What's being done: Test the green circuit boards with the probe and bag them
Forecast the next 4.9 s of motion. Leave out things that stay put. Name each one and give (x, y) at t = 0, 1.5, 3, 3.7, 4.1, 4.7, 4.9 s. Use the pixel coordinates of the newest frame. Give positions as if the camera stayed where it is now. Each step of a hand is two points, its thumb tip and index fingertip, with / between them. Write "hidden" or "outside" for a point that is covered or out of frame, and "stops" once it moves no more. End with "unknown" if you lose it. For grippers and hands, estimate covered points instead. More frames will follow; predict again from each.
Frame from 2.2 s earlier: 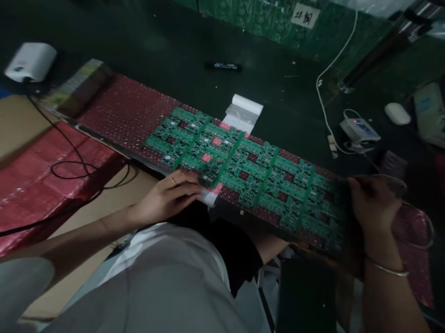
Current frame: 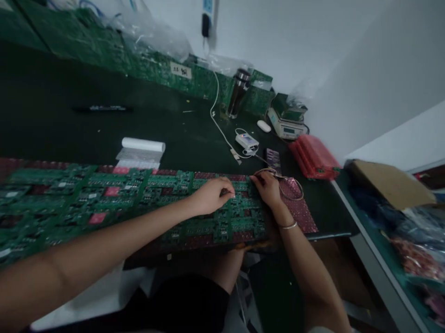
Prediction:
test probe with thin wires: (258, 178) (257, 177) (258, 177) (269, 213) stops
small white sticker: (233, 195) (238, 192) hidden (255, 190) stops
left hand: (232, 192)/(233, 198) (235, 191)/(236, 196) (250, 190)/(250, 189) (246, 200)/(251, 181) (137, 227)/(151, 205) (53, 292)/(70, 280) (47, 292)/(64, 288)
right hand: (252, 175)/(254, 180) (250, 174)/(255, 182) (250, 174)/(251, 178) (260, 210)/(263, 216) (258, 212)/(261, 216) (259, 217)/(265, 217) (259, 216)/(265, 217)

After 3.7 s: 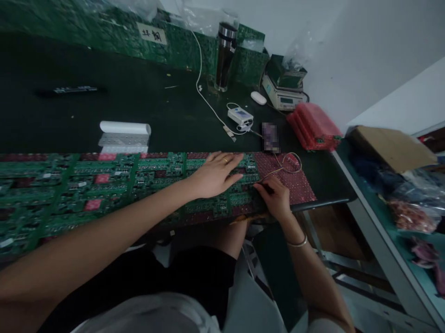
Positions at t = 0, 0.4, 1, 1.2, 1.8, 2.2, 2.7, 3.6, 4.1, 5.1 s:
test probe with thin wires: (264, 187) (261, 189) (265, 190) (264, 190) (264, 187) (264, 185) (264, 186) (264, 187) (264, 187) (246, 181)
left hand: (240, 176)/(244, 157) (124, 210)/(137, 187) (58, 274)/(74, 262) (51, 274)/(70, 269) (237, 215)/(239, 221) (255, 199)/(254, 201) (257, 205)/(256, 201) (258, 216)/(257, 204) (259, 217)/(258, 203) (113, 249)/(123, 231)
right hand: (255, 185)/(259, 190) (254, 186)/(257, 191) (254, 191)/(261, 191) (254, 191)/(261, 191) (254, 185)/(257, 189) (256, 184)/(258, 189) (256, 184)/(258, 188) (256, 184)/(260, 190) (256, 184)/(260, 189) (242, 184)/(240, 182)

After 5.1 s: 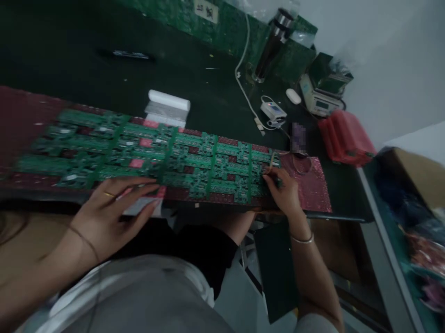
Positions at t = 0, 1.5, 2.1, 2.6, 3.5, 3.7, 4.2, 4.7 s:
test probe with thin wires: (272, 175) (279, 173) (281, 176) (269, 145) (253, 143) stops
left hand: (156, 202)/(165, 189) (257, 162)/(257, 168) (258, 164)/(262, 166) (261, 194)/(263, 171) (119, 211)/(128, 205) (122, 212)/(131, 207) (117, 209)/(126, 208) (114, 207)/(121, 211)
right hand: (267, 177)/(265, 174) (274, 173)/(272, 171) (276, 174)/(273, 171) (265, 144)/(266, 142) (244, 140)/(247, 143) (244, 141)/(248, 145) stops

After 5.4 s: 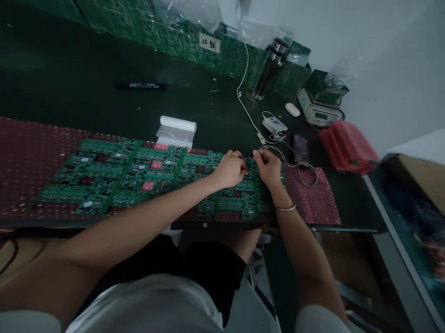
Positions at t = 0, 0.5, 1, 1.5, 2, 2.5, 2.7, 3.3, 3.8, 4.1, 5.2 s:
test probe with thin wires: (261, 154) (263, 154) (259, 196) (257, 197) (256, 197) (257, 199) (257, 197) (265, 195) (265, 194) (257, 190) (240, 190)
left hand: (244, 170)/(245, 173) (241, 174)/(247, 174) (235, 180)/(247, 172) (157, 206)/(171, 196) (142, 238)/(150, 227) (131, 236)/(140, 240) (166, 229)/(170, 234) (245, 208)/(246, 212) (246, 221)/(249, 211) (250, 232)/(248, 213) (142, 232)/(149, 231)
right hand: (255, 150)/(255, 158) (257, 149)/(257, 157) (249, 193)/(250, 196) (248, 195)/(248, 196) (248, 195)/(250, 196) (248, 196)/(250, 197) (249, 194)/(250, 197) (257, 191)/(258, 195) (258, 190)/(259, 193) (248, 187)/(247, 188) (233, 190)/(233, 188)

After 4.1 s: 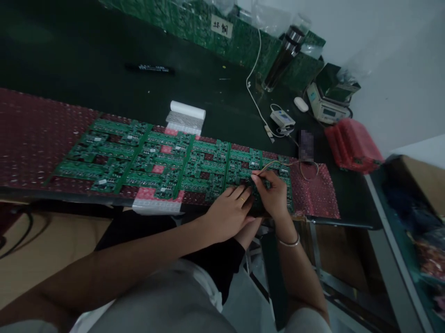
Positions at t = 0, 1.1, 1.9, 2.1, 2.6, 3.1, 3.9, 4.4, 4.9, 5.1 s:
test probe with thin wires: (263, 179) (246, 179) (254, 175) (255, 176) (256, 175) (232, 140) (224, 144) (226, 143) (227, 144) (229, 140)
left hand: (253, 218)/(251, 201) (153, 210)/(159, 210) (230, 161)/(234, 170) (229, 161)/(232, 169) (235, 170)/(235, 168) (228, 203)/(234, 178) (148, 210)/(156, 204) (160, 212)/(165, 210) (154, 206)/(161, 210) (191, 170)/(195, 175)
right hand: (254, 176)/(253, 177) (240, 178)/(239, 176) (248, 173)/(246, 172) (249, 173)/(246, 172) (250, 172)/(249, 173) (227, 138)/(229, 138) (216, 140)/(219, 143) (219, 140)/(220, 143) (219, 141)/(221, 143) (221, 137)/(223, 140)

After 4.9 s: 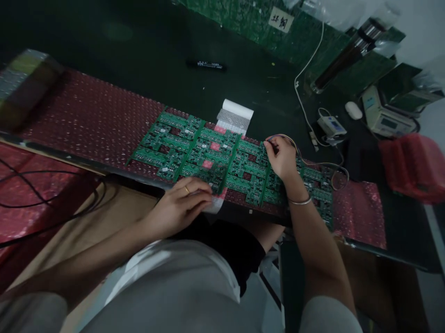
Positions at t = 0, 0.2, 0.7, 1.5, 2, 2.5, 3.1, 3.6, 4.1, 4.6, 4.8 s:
test probe with thin wires: (272, 146) (276, 144) (274, 143) (267, 179) (263, 181) (263, 180) (263, 181) (270, 180) (273, 179) (276, 178) (265, 174)
left hand: (210, 198)/(213, 202) (243, 169)/(244, 174) (259, 152)/(259, 156) (253, 164)/(263, 157) (212, 194)/(220, 189) (210, 205)/(215, 204) (212, 204)/(214, 204) (236, 201)/(237, 206) (253, 188)/(252, 192) (250, 208)/(252, 196) (252, 215)/(253, 196)
right hand: (266, 143)/(265, 144) (269, 139)/(269, 141) (269, 138)/(268, 141) (260, 177)/(260, 179) (254, 180)/(255, 182) (256, 179)/(256, 179) (256, 178)/(257, 179) (263, 177)/(263, 178) (267, 175)/(265, 176) (269, 173)/(267, 175) (258, 169)/(254, 171)

